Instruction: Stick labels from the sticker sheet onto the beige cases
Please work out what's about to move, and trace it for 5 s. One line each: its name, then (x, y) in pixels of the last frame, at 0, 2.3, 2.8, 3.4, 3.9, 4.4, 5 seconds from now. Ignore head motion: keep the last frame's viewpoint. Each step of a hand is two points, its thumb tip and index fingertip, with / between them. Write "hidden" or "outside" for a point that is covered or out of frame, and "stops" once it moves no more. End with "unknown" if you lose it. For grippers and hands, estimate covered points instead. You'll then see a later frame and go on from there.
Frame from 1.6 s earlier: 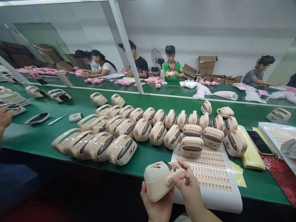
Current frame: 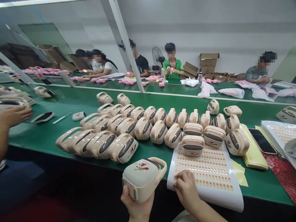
beige case with handle: (142, 179) (207, 109) (216, 107) stops
beige case with handle: (192, 146) (192, 146) (186, 156) (160, 176) (152, 179) (150, 180) (164, 177)
right hand: (176, 180)/(174, 185) (204, 100)/(205, 99) (193, 143)/(186, 141) (178, 164)/(173, 164) (180, 188)/(175, 176) (176, 179)/(172, 180) (178, 174)/(179, 180)

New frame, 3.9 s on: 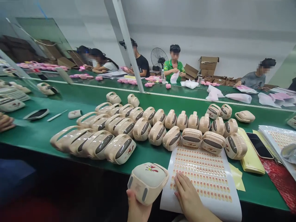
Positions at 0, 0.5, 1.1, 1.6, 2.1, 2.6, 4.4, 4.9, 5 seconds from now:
beige case with handle: (148, 182) (146, 183) (161, 180) (161, 182) (153, 183) (163, 187) (205, 105) (215, 110) (217, 111)
left hand: (126, 187)/(138, 172) (124, 188)/(137, 172) (148, 182)/(155, 170) (151, 184)/(159, 171) (141, 185)/(152, 171) (162, 210)/(152, 169) unknown
right hand: (177, 191)/(172, 179) (174, 183)/(169, 183) (176, 177)/(176, 183) (174, 180)/(176, 181) (176, 184)/(174, 180) (183, 171)/(184, 176) (210, 97)/(209, 95) unknown

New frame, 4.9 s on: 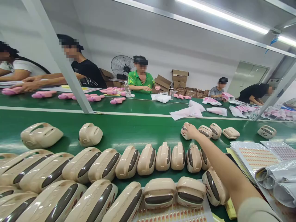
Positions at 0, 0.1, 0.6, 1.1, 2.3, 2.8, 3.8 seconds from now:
beige case with handle: (191, 192) (191, 192) outside outside outside outside outside

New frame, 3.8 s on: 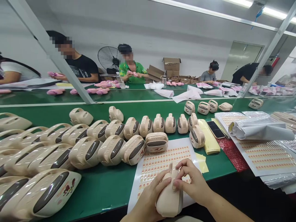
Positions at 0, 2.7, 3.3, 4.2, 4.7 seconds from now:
beige case with handle: (170, 194) (188, 109) stops
beige case with handle: (197, 137) (174, 179) (163, 179) (168, 181) (168, 181)
right hand: (171, 183)/(175, 184) (189, 163)/(183, 166) (190, 185)/(192, 189) (176, 180)/(180, 186) (180, 179)/(180, 187)

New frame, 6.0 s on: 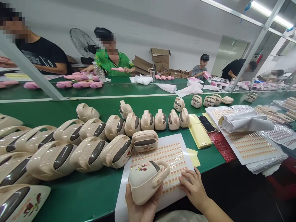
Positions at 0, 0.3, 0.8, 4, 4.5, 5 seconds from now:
beige case with handle: (147, 181) (154, 183) (162, 195) (172, 91) stops
left hand: (129, 189)/(140, 171) (154, 202)/(146, 171) (166, 211)/(163, 176) unknown
right hand: (183, 186)/(178, 183) (183, 175)/(184, 179) (163, 184)/(168, 186) (178, 134)/(178, 139) (192, 114)/(193, 114) (186, 120)/(186, 126)

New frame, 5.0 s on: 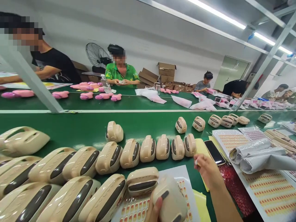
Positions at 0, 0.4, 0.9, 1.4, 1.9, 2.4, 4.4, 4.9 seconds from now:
beige case with handle: hidden (169, 197) (170, 197) (181, 194) (171, 170) stops
beige case with handle: (115, 132) (115, 132) (115, 132) (115, 132) (123, 130) (146, 125) hidden hidden
right hand: (195, 156)/(194, 161) (177, 197)/(179, 202) (182, 197)/(182, 202) (193, 175)/(191, 166) (181, 166)/(180, 152) (167, 145)/(177, 130) (195, 138)/(196, 138) (195, 136)/(196, 135)

